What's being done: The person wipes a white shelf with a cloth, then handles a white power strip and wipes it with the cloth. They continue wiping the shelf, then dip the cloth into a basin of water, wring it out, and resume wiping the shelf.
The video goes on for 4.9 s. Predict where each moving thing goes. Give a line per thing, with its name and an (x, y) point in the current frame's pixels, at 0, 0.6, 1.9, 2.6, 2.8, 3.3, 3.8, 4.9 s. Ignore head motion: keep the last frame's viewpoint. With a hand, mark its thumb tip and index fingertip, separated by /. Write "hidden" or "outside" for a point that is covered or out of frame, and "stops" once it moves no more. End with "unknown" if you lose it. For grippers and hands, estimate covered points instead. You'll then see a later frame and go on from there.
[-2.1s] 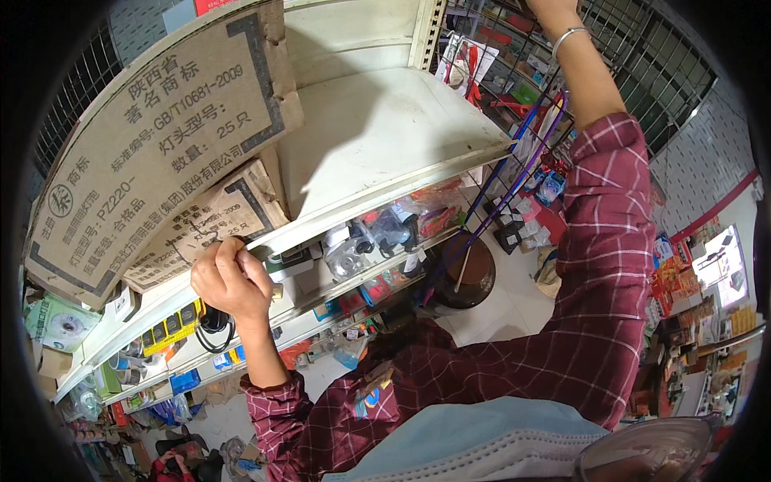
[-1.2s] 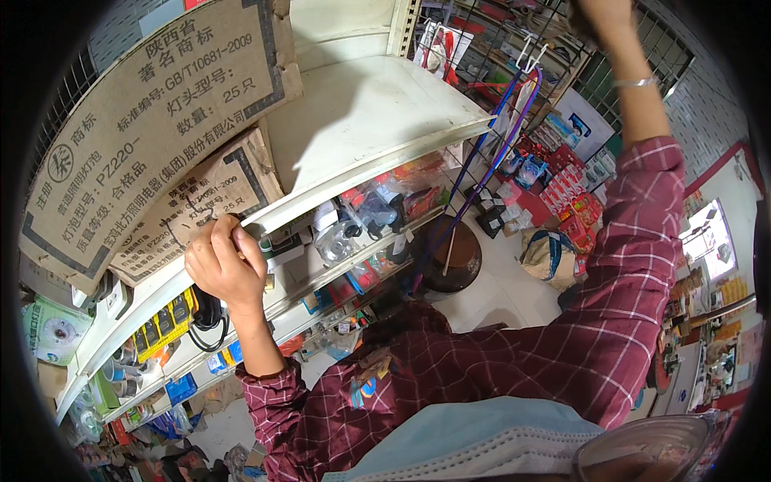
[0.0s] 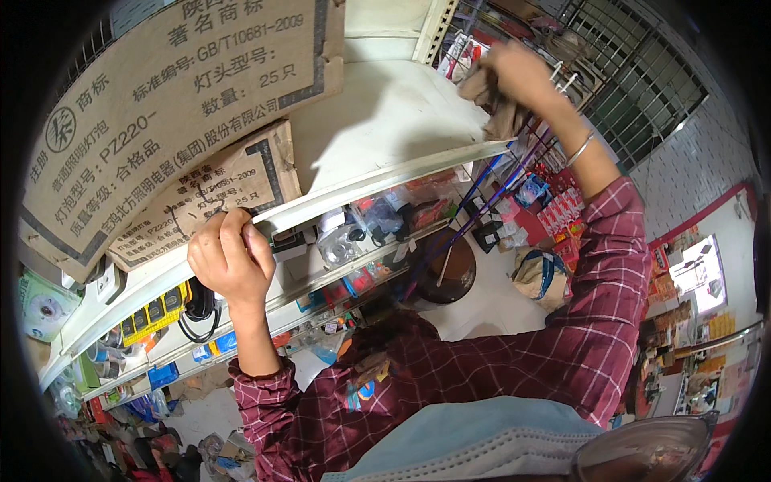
brown cleaning cloth: (492, 92) (458, 54) (397, 76) (440, 96) (415, 119) (417, 67) (377, 121) (425, 136)
right hand: (505, 65)/(491, 59) (484, 50)/(470, 48) (384, 57)/(370, 51) (429, 87)/(420, 77) (422, 123)/(407, 100) (433, 46)/(438, 41) (406, 127)/(376, 119) (402, 135)/(420, 125)

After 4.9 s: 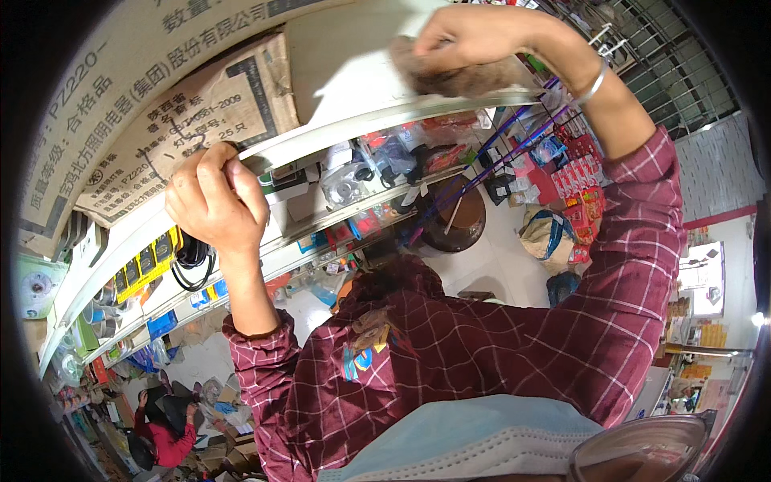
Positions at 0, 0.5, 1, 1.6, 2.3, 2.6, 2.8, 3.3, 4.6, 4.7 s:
brown cleaning cloth: (452, 72) (499, 83) (534, 173) (526, 289) (484, 309) (478, 338) (474, 350) (472, 351) (473, 320) (471, 319)
left hand: (233, 156)/(227, 145) (231, 156)/(225, 143) (226, 165)/(221, 151) (199, 160)/(182, 145) unknown
right hand: (425, 67)/(447, 60) (517, 87)/(497, 71) (557, 189)/(554, 170) (528, 293)/(528, 285) (486, 310)/(486, 304) (481, 336)/(480, 333) (479, 348)/(477, 345) (486, 350)/(476, 347) (477, 328)/(470, 328) (478, 328)/(470, 326)

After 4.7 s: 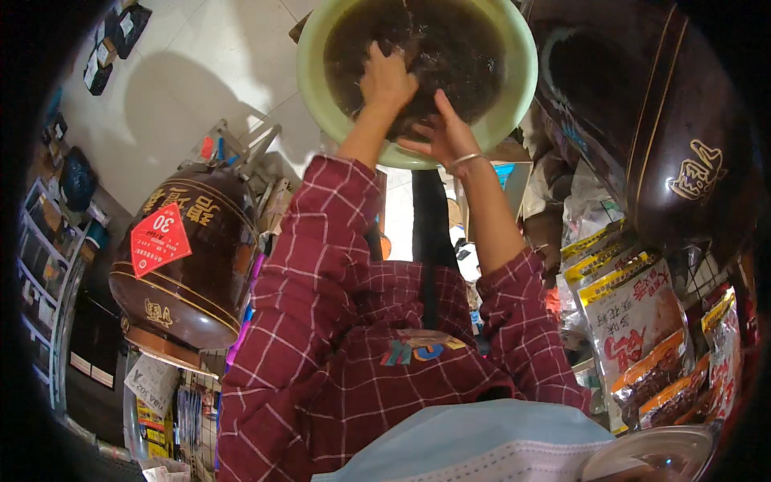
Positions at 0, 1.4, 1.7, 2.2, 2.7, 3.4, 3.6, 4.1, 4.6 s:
brown cleaning cloth: (416, 90) (468, 95) (457, 69) (407, 83) (458, 91) (380, 73) (390, 96) (419, 80) (385, 109)
left hand: (422, 78)/(417, 52) (487, 148)/(482, 141) (482, 103)/(474, 101) (416, 72)/(403, 56) (498, 157)/(489, 154) (377, 83)/(369, 46) (378, 99)/(386, 65) (408, 131)/(432, 105) (304, 101)/(313, 58)
right hand: (450, 95)/(436, 95) (463, 68)/(441, 56) (459, 80)/(448, 60) (435, 88)/(446, 74) (461, 86)/(442, 62) (461, 104)/(484, 76) (428, 108)/(426, 74) (444, 138)/(453, 93) (494, 128)/(485, 121)

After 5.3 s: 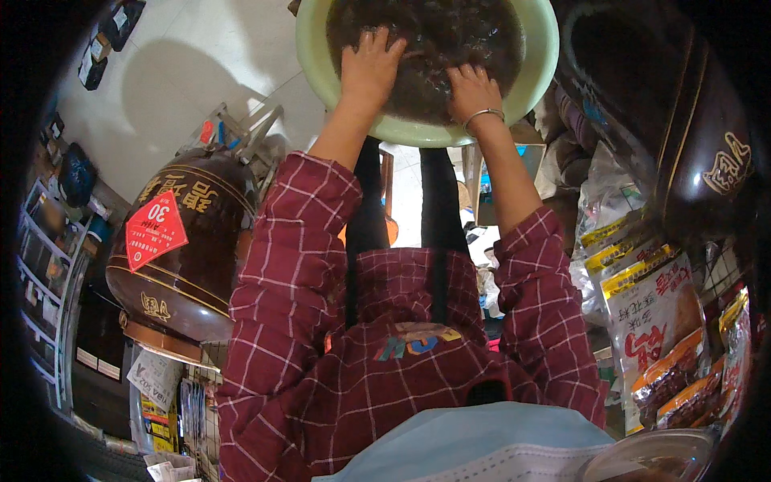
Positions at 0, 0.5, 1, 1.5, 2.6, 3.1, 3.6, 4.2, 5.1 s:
brown cleaning cloth: (422, 66) (450, 87) (422, 60) (422, 109) (435, 75) (407, 59) (406, 147) (437, 116) (359, 268)
left hand: (386, 64)/(402, 36) (440, 109)/(457, 82) (396, 87)/(413, 45) (415, 131)/(412, 99) (415, 92)/(412, 71) (387, 43)/(384, 35) (412, 124)/(452, 137) (437, 133)/(436, 104) (347, 299)/(332, 272)
right hand: (456, 96)/(447, 63) (436, 89)/(437, 54) (427, 102)/(434, 41) (403, 119)/(407, 54) (439, 81)/(441, 68) (433, 89)/(438, 65) (432, 89)/(428, 90) (441, 125)/(443, 108) (370, 273)/(352, 242)

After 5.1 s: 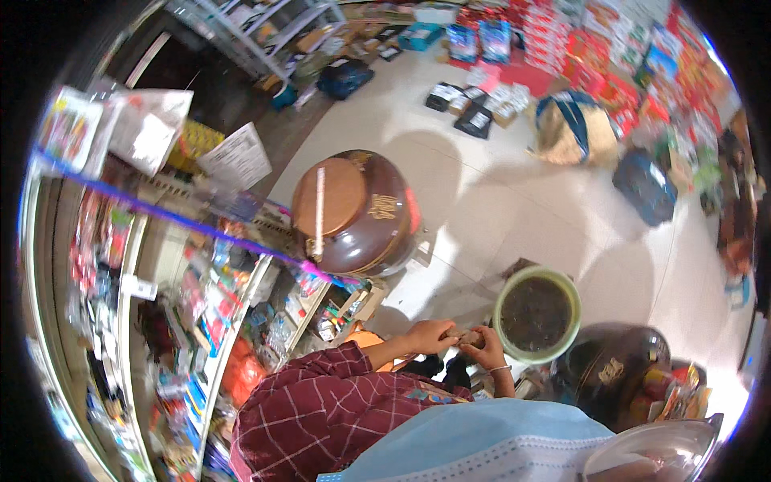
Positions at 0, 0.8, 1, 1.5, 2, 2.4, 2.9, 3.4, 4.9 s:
brown cleaning cloth: (467, 339) (326, 313) (304, 332) (273, 366) (263, 382) (259, 392) (255, 395) (264, 387) (272, 393)
left hand: (453, 341)/(455, 329) (326, 326)/(330, 318) (305, 343)/(307, 335) (276, 382)/(279, 379) (272, 407)/(272, 403) (254, 399)/(246, 394) (254, 403)/(249, 402) (263, 398)/(267, 396) (262, 409)/(259, 398)
right hand: (462, 347)/(472, 330) (323, 298)/(320, 299) (298, 316)/(296, 318) (266, 342)/(267, 340) (239, 357)/(242, 354) (240, 385)/(244, 386) (256, 399)/(256, 395) (241, 385)/(252, 383) (250, 372)/(256, 370)

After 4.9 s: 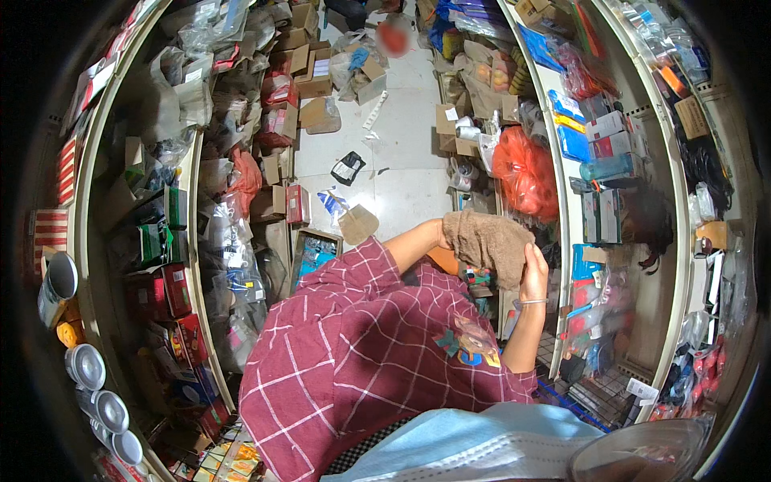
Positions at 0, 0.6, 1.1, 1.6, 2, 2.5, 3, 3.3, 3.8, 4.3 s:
brown cleaning cloth: (488, 243) (410, 202) (397, 203) (393, 203) (393, 204) (393, 206) (395, 204) (387, 206) (375, 214) (430, 211)
left hand: (483, 208)/(497, 213) (426, 202)/(428, 196) (419, 207)/(415, 202) (415, 209)/(411, 204) (416, 209)/(410, 206) (415, 213)/(411, 207) (416, 211)/(411, 205) (415, 214)/(409, 209) (398, 221)/(395, 216) (440, 195)/(444, 192)
right hand: (531, 244)/(524, 238) (539, 297)/(531, 292) (534, 281)/(526, 276) (533, 280)/(525, 275) (532, 281)/(525, 277) (530, 283)/(523, 279) (529, 281)/(521, 277) (529, 284)/(521, 280) (519, 342)/(513, 337) (518, 355)/(508, 348)

